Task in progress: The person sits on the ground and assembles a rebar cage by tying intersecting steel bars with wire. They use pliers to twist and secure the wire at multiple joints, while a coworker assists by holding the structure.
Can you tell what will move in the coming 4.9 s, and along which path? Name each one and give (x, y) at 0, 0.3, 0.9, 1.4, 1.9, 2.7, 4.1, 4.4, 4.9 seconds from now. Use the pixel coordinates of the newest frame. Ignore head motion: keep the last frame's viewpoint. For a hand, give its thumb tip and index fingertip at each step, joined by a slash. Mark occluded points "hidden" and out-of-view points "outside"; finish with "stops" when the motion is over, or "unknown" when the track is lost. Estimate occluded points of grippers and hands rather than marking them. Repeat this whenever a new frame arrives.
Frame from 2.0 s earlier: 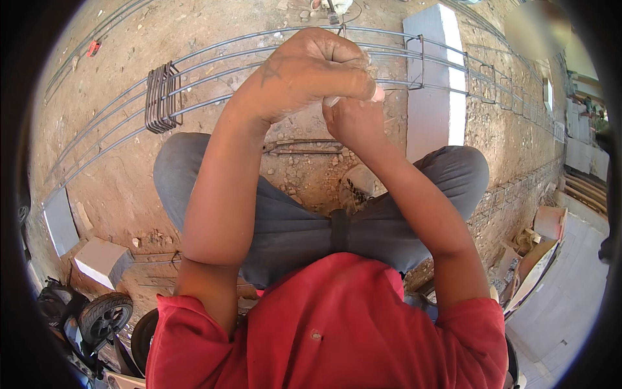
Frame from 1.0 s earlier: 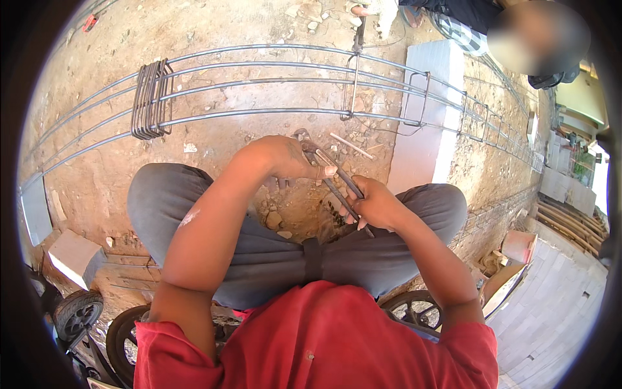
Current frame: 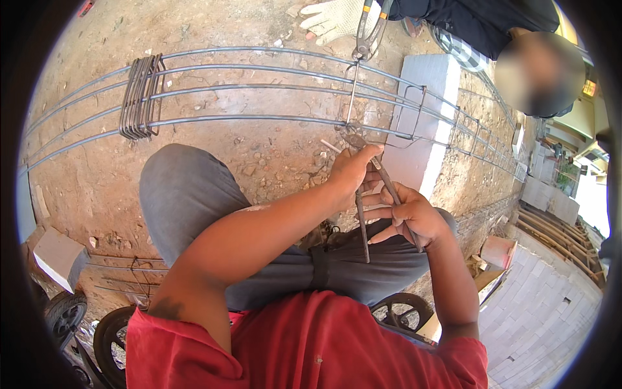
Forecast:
long steel pincer pliers: (373, 187) (379, 188) (383, 185) (375, 181) (380, 171) (380, 172) (395, 187) (386, 194) (388, 181)
thin tie wire: (394, 146) (394, 146) (391, 169) (395, 180) hidden hidden hidden hidden hidden
left hand: (380, 146)/(375, 159) (383, 139)/(382, 156) (382, 141)/(378, 158) (373, 151)/(367, 169) (384, 157)/(366, 166) (379, 151)/(369, 156) (396, 170)/(410, 159) (385, 181)/(400, 168) (382, 181)/(384, 178)
right hand: (389, 218)/(371, 184) (405, 210)/(375, 178) (399, 206)/(377, 176) (370, 228)/(396, 186) (402, 211)/(401, 180) (402, 196)/(395, 174) (419, 198)/(396, 187) (402, 207)/(387, 200) (411, 218)/(415, 195)

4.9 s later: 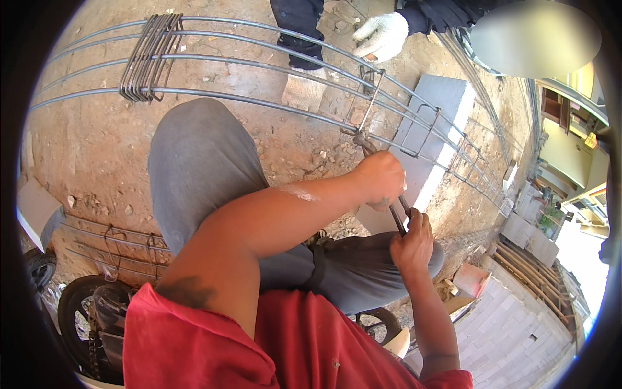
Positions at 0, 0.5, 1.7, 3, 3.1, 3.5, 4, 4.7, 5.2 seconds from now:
long steel pincer pliers: (391, 194) (381, 178) (394, 197) (389, 203) (391, 197) (370, 224) (352, 191) (433, 127) (416, 121)
thin tie wire: hidden hidden hidden hidden hidden hidden (330, 134) (342, 91) (373, 180)
left hand: (381, 192)/(382, 189) (381, 189)/(376, 189) (402, 199)/(424, 189) (386, 209)/(389, 204) (389, 208)/(396, 202) (366, 225)/(399, 199) (348, 149)/(335, 133) (342, 96)/(334, 81) (381, 168)/(374, 157)
right hand: (402, 234)/(410, 212) (397, 216)/(398, 202) (393, 235)/(404, 240) (387, 237)/(390, 238) (383, 240)/(395, 236) (372, 262)/(354, 259) (342, 250)/(352, 210) (414, 177)/(420, 160) (404, 154)/(405, 137)

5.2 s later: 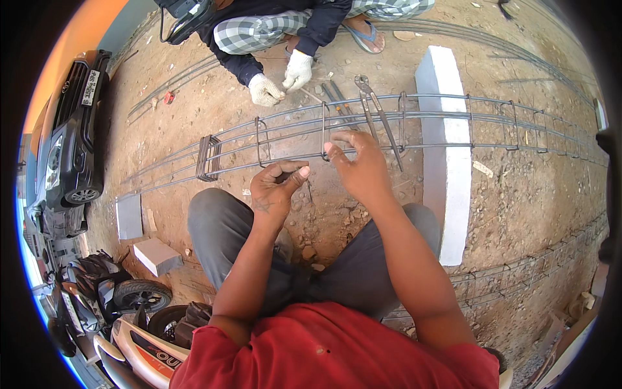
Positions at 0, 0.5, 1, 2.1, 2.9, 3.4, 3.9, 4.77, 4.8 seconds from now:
thin tie wire: (308, 181) (266, 158) (256, 159) hidden hidden hidden hidden (245, 161) (246, 162)
left hand: (302, 170)/(301, 165) (232, 138)/(243, 136) (241, 142)/(249, 146) (223, 174)/(230, 180) (230, 185)/(233, 189) (226, 204)/(229, 208) (226, 191)/(230, 195) (237, 158)/(239, 159) (237, 159)/(239, 159)
right hand: (330, 151)/(338, 138) (275, 166)/(264, 170) (262, 181)/(266, 180) (259, 367)/(265, 374) (259, 363)/(265, 368) (254, 359)/(259, 363) (271, 356)/(275, 361) (243, 167)/(247, 163) (245, 168)/(250, 165)

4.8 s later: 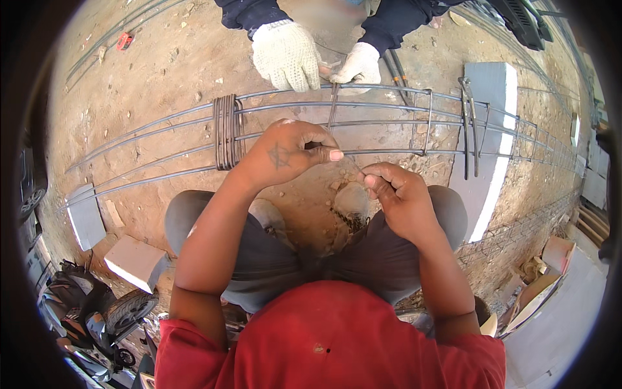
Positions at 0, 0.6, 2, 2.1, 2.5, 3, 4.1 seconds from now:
thin tie wire: (355, 164) (370, 188) (337, 158) (337, 159) (338, 159) (336, 159) (332, 152)
left hand: (338, 157)/(325, 151) (321, 172)/(311, 148) (340, 162)/(332, 147) (340, 163)/(332, 148) (342, 160)/(328, 154) (333, 172)/(327, 164) (324, 163)/(309, 150)
right hand: (365, 178)/(361, 168) (363, 190)/(360, 193) (342, 162)/(342, 155) (339, 166)/(342, 156) (331, 161)/(336, 149) (329, 158)/(333, 136) (339, 140)/(337, 138)

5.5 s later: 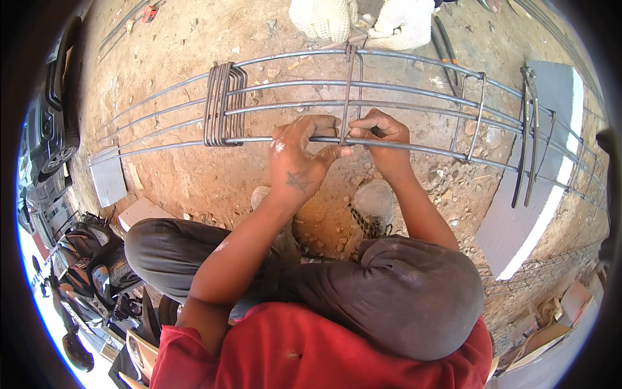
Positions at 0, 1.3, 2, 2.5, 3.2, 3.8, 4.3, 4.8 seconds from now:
long steel pincer pliers: (527, 133) (527, 133) (527, 133) (527, 133) (527, 133) (528, 134) (538, 160) (390, 146)
thin tie wire: (344, 138) (337, 156) (330, 148) (332, 149) (353, 159) (327, 152) stops
left hand: (346, 151)/(331, 129) (351, 160)/(351, 136) (339, 151)/(335, 142) (338, 129)/(336, 123) (361, 139)/(364, 134) (350, 150)/(337, 131) (354, 148)/(339, 127) (358, 143)/(315, 103)
right hand: (348, 132)/(349, 128) (364, 158)/(368, 141) (356, 150)/(361, 146) (355, 160)/(357, 156) (352, 197)/(338, 161) (515, 139)/(535, 121) (533, 171)/(529, 164) (389, 154)/(350, 116)

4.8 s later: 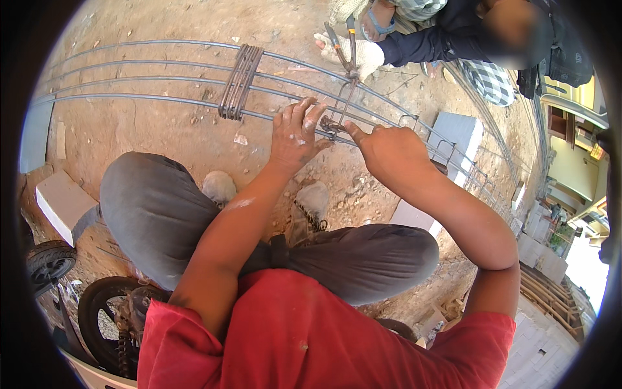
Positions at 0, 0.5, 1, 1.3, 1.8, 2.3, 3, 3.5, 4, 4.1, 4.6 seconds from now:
long steel pincer pliers: (374, 142) (374, 136) (367, 208) (365, 201) (378, 186) (378, 174) (378, 166) (364, 180) (364, 183) (366, 190) (382, 188)
left hand: (327, 143)/(323, 105) (333, 146)/(329, 104) (330, 145)/(325, 120) (331, 144)/(326, 121) (334, 144)/(328, 120) (333, 144)/(329, 120) (331, 145)/(328, 120) (329, 144)/(325, 122) (334, 147)/(336, 123) (340, 161)/(351, 138) (363, 192)/(386, 174)
right hand: (375, 145)/(351, 120) (378, 143)/(361, 118) (365, 222)/(372, 207) (367, 214)/(362, 200) (388, 194)/(384, 190) (388, 181)/(388, 180) (387, 181)/(389, 175) (363, 192)/(371, 189) (351, 197)/(357, 197) (351, 197)/(355, 199) (375, 186)/(372, 185)

